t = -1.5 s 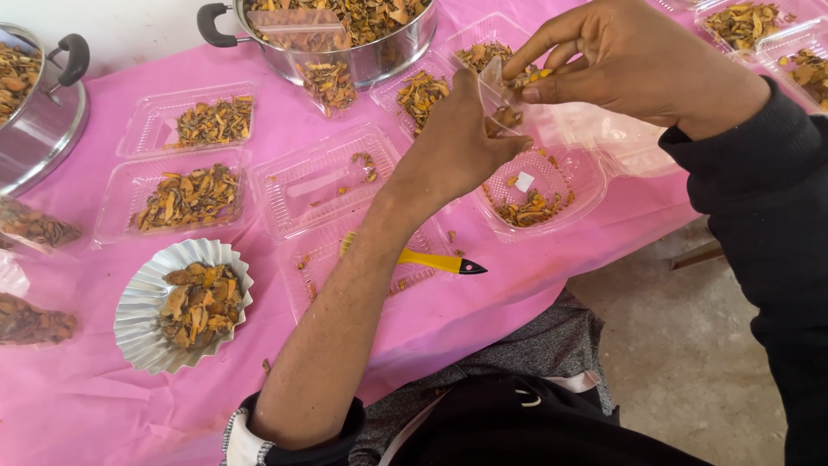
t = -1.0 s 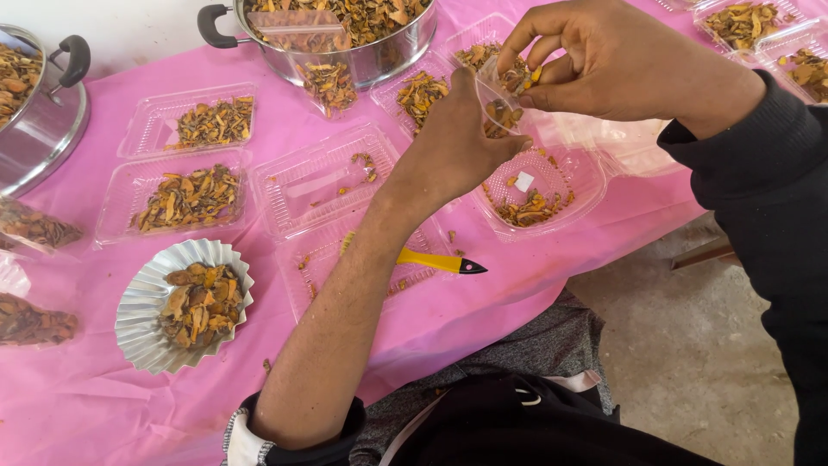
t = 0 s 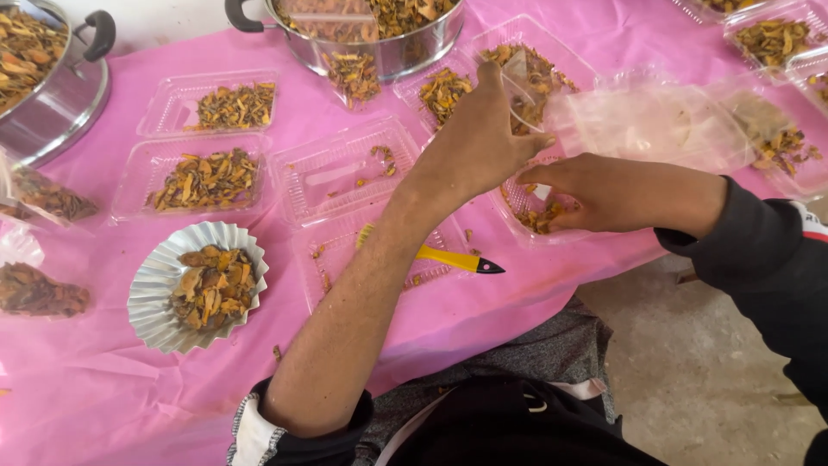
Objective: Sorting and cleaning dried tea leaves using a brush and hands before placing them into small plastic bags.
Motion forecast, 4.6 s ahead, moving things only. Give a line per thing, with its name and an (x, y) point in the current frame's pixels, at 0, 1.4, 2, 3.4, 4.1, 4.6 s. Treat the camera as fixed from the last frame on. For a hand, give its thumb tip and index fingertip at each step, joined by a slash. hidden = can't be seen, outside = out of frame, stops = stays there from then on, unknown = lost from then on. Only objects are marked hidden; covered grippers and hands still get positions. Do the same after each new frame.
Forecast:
pinch of dried tea leaves: hidden (536, 214) (560, 170) hidden hidden hidden
left hand: (549, 140)/(511, 95) (550, 137)/(512, 88) (555, 136)/(512, 76) (550, 136)/(498, 69) (546, 137)/(493, 57) (548, 136)/(507, 74)
right hand: (548, 230)/(513, 187) (530, 224)/(535, 233) (559, 183)/(560, 184) (584, 180)/(557, 182) (558, 200)/(561, 195) (550, 187)/(557, 191)

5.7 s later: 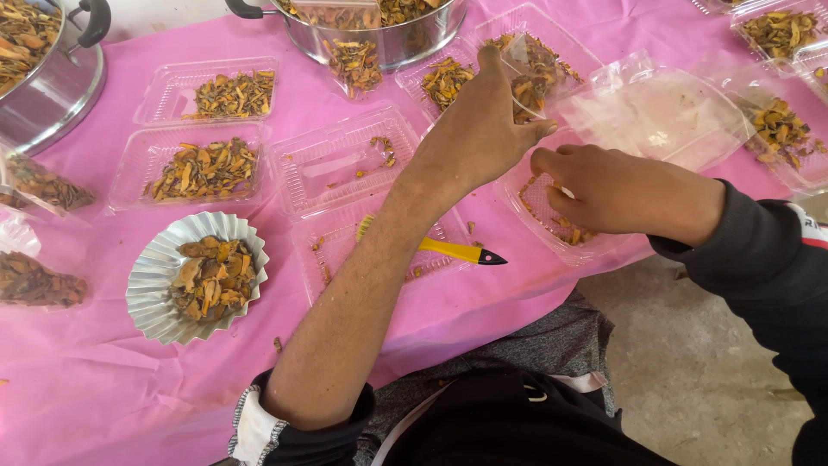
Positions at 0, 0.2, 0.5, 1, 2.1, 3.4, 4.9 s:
right hand: (551, 192)/(552, 193) (551, 183)/(535, 173) (579, 208)/(617, 220) (636, 243)/(625, 222) (586, 194)/(552, 161) (566, 202)/(533, 199) (548, 224)/(520, 213)

